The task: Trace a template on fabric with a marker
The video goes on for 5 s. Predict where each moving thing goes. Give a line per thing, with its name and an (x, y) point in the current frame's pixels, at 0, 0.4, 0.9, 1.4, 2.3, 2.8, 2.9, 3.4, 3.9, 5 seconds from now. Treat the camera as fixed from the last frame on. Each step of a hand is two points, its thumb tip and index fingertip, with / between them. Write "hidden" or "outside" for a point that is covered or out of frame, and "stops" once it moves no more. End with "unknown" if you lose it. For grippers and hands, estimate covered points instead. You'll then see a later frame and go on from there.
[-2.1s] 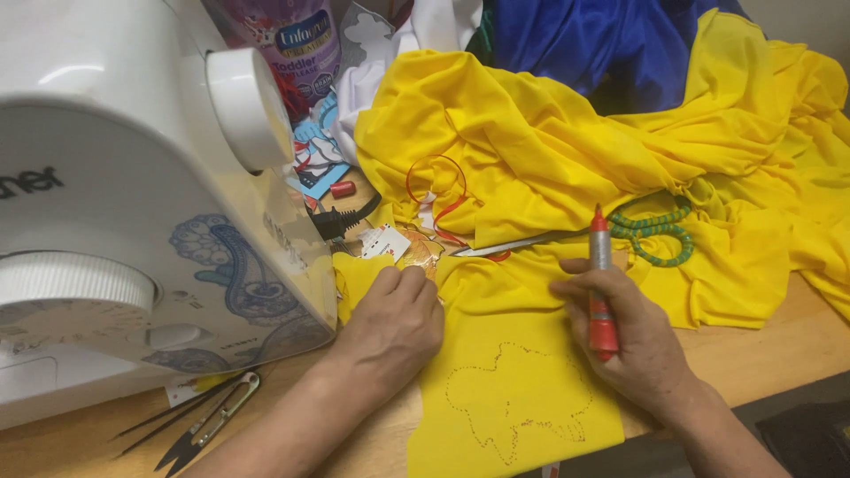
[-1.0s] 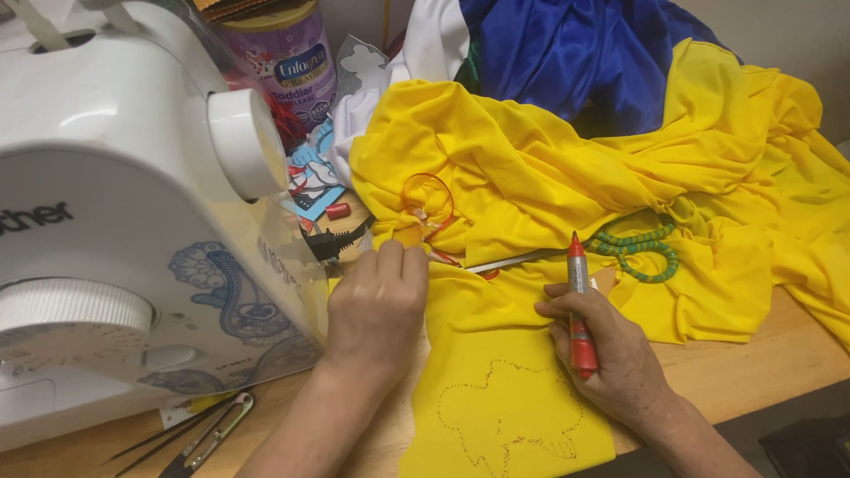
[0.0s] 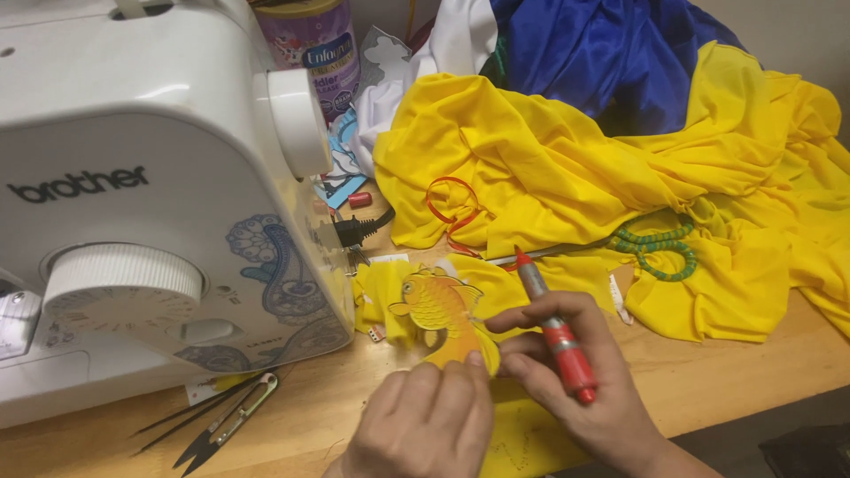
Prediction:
red marker: (555, 327) (594, 271) (664, 247) (643, 261) (649, 312) (674, 301) (674, 304) (672, 296) (637, 311) (557, 347)
goldfish paper template: (445, 316) (493, 282) (558, 248) (547, 277) (556, 307) (568, 299) (565, 302) (568, 305) (540, 336) (481, 398)
yellow fabric piece with dotted outline: (521, 418) (532, 386) (515, 365) (495, 389) (499, 383) (460, 389) (465, 391) (469, 385) (476, 396) (464, 401)
tapered white paper scrap: hidden (459, 240) (534, 207) (514, 232) (523, 267) (534, 257) (533, 260) (529, 269) (497, 304) (428, 360)
left hand: (479, 363)/(477, 362) (513, 426)/(504, 382) (580, 383)/(537, 310) (465, 455)/(548, 444) (432, 403)/(479, 368) (509, 403)/(548, 327) (517, 378)/(535, 311) (420, 453)/(398, 358) (438, 471)/(385, 370) (443, 386)/(431, 328)
right hand: (517, 363)/(531, 323) (544, 301)/(573, 263) (609, 275)/(653, 240) (599, 302)/(626, 249) (604, 340)/(635, 301) (623, 332)/(659, 294) (621, 335)/(655, 296) (627, 334)/(657, 293) (602, 353)/(617, 309) (537, 398)/(534, 355)

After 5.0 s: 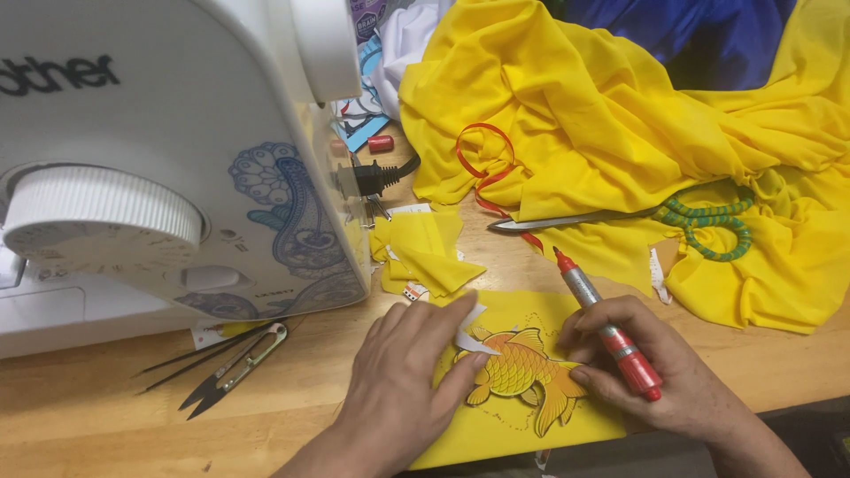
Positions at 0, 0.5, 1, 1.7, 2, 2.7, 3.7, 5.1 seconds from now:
red marker: (608, 327) (603, 326) (597, 323) (616, 298) (608, 310) (620, 298) (598, 330) (622, 337)
goldfish paper template: (521, 373) (516, 385) (513, 385) (521, 357) (515, 368) (520, 355) (502, 371) (501, 365)
tapered white paper scrap: (471, 332) (347, 332) stops
left hand: (481, 358)/(470, 295) (403, 431)/(410, 391) (433, 425)/(436, 398) (435, 421)/(434, 398) (436, 420)/(434, 397) (435, 418)/(436, 396) (432, 425)/(429, 401) (433, 408)/(427, 408)
right hand: (579, 378)/(581, 333) (579, 380)/(579, 336) (576, 377)/(571, 331) (587, 353)/(595, 303) (581, 365)/(586, 314) (591, 357)/(592, 304) (576, 382)/(573, 335) (581, 391)/(598, 339)

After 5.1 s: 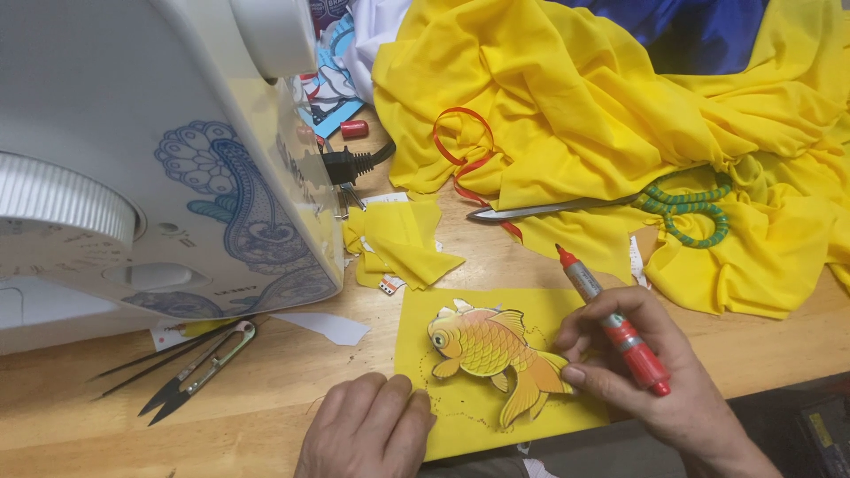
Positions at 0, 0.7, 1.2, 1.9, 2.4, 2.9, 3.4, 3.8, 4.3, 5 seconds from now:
red marker: (612, 321) (615, 324) (623, 313) (614, 313) (617, 309) (631, 305) (631, 306) (639, 302) (640, 301) (626, 299)
goldfish paper template: (493, 352) (478, 340) (483, 381) (501, 385) (507, 365) (515, 404) (504, 398) (475, 397) (506, 392) (429, 367)
left hand: (426, 397)/(420, 397) (536, 387)/(527, 381) (462, 403)/(450, 381) (488, 434)/(452, 387) (462, 380)/(477, 382) (464, 410)/(462, 383) (458, 393)/(451, 371) (426, 379)/(427, 357) (458, 371)/(464, 349) (354, 368)/(362, 322)
right hand: (572, 376)/(589, 324) (576, 366)/(592, 323) (575, 354)/(603, 305) (562, 365)/(594, 311) (573, 361)/(604, 308) (590, 346)/(618, 299) (589, 349)/(618, 299) (600, 342)/(629, 292) (600, 340)/(629, 290) (583, 339)/(611, 294)

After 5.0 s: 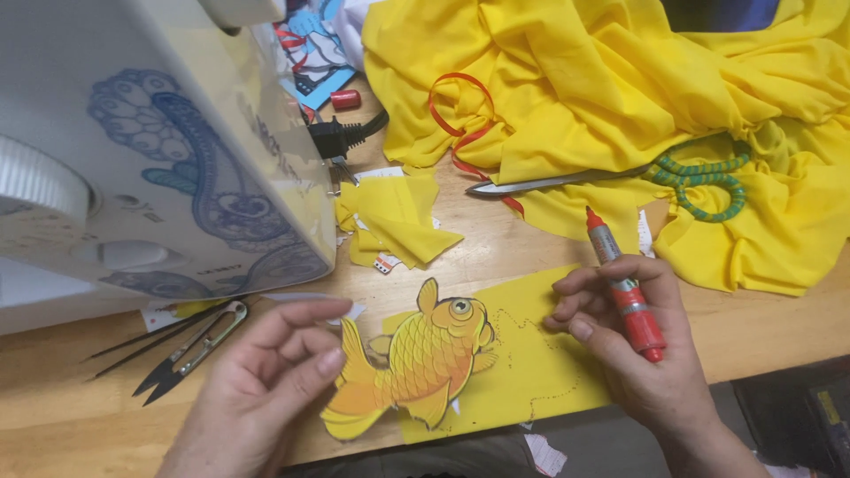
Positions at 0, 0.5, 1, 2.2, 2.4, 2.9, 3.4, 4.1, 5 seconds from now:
red marker: (624, 285) (626, 285) (642, 283) (634, 285) (606, 280) (747, 262) (703, 392) (790, 137) (697, 422)
goldfish paper template: (414, 358) (450, 313) (314, 357) (346, 356) stops
yellow fabric piece with dotted outline: (505, 353) (505, 353) (505, 353) (501, 382) (498, 384) (518, 360) (525, 374) (542, 306) (533, 370)
left hand: (338, 359)/(348, 311) (391, 316)/(394, 272) (242, 357)/(220, 319) (423, 356)/(410, 358) (407, 351)/(422, 342) (418, 362)/(467, 329) (458, 428)/(465, 434) (458, 187)/(464, 196) (454, 433)/(454, 428)
right hand: (578, 327)/(608, 280) (579, 324)/(605, 278) (588, 316)/(624, 271) (573, 335)/(596, 279) (562, 327)/(569, 285) (650, 319)/(702, 279) (650, 419)/(666, 405) (692, 182)/(761, 129) (640, 452)/(656, 429)

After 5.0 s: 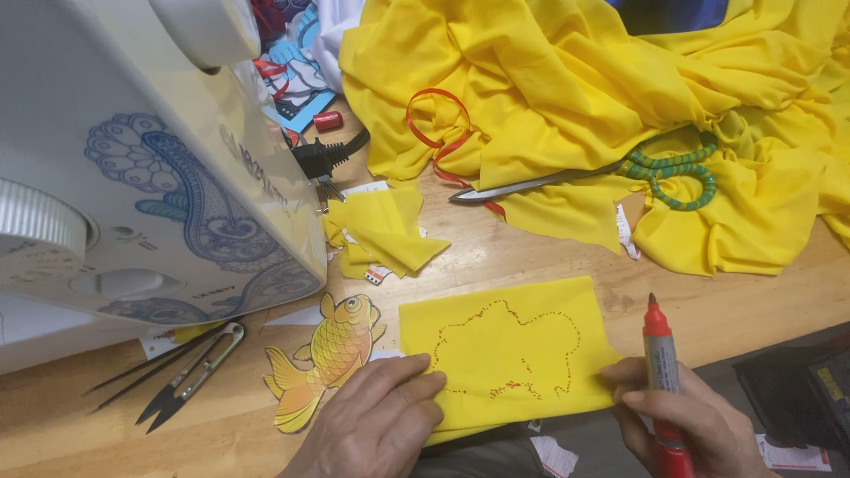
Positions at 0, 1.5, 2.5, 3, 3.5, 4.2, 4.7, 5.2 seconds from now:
red marker: (665, 390) (621, 282) (647, 274) (645, 272) (647, 268) (676, 319) (584, 366) (614, 314)
goldfish paper template: (329, 356) (329, 356) (331, 351) (344, 387) (330, 383) (408, 369) (473, 338) (489, 311)
left hand: (433, 418)/(434, 414) (406, 433)/(400, 436) (354, 458)/(316, 411) (314, 469)/(327, 447) outside/(288, 440) (420, 470)/outside (478, 426)/(453, 425) (387, 312)/(375, 251)
right hand: (617, 426)/(627, 401) (578, 322)/(575, 295) (600, 317)/(618, 279) (599, 315)/(616, 280) (601, 310)/(619, 276) (610, 369)/(651, 322) (512, 428)/(567, 368) (552, 365)/(596, 311)

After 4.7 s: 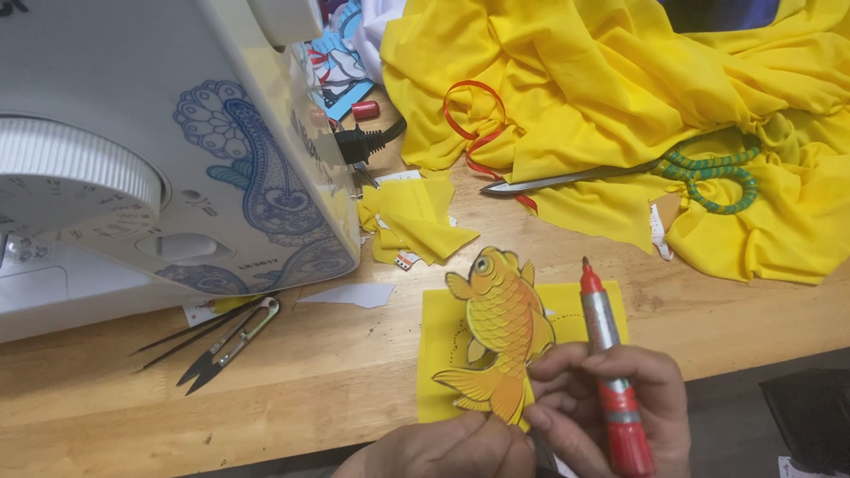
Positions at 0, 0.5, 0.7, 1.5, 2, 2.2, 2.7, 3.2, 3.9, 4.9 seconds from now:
red marker: (612, 368) (646, 316) (676, 269) (630, 281) (627, 277) (627, 287) (617, 328) (597, 300) (589, 302) (591, 305)
goldfish paper template: (498, 332) (518, 305) (540, 267) (521, 334) (524, 336) (526, 348) (519, 396) (505, 368) (503, 364) (506, 372)
left hand: (496, 422)/(471, 419) (412, 301)/(405, 238) (423, 287)/(422, 216) (412, 337)/(431, 286) (398, 333)/(419, 307) (393, 338)/(412, 314) (416, 407)/(432, 392) (427, 390)/(435, 377) (421, 389)/(436, 381) (415, 398)/(422, 399)
right hand: (533, 426)/(594, 369) (578, 365)/(628, 312) (604, 316)/(658, 256) (588, 327)/(605, 283) (593, 324)/(600, 280) (593, 336)/(599, 291) (587, 372)/(587, 336) (565, 347)/(567, 307) (558, 340)/(558, 311) (563, 346)/(560, 314)

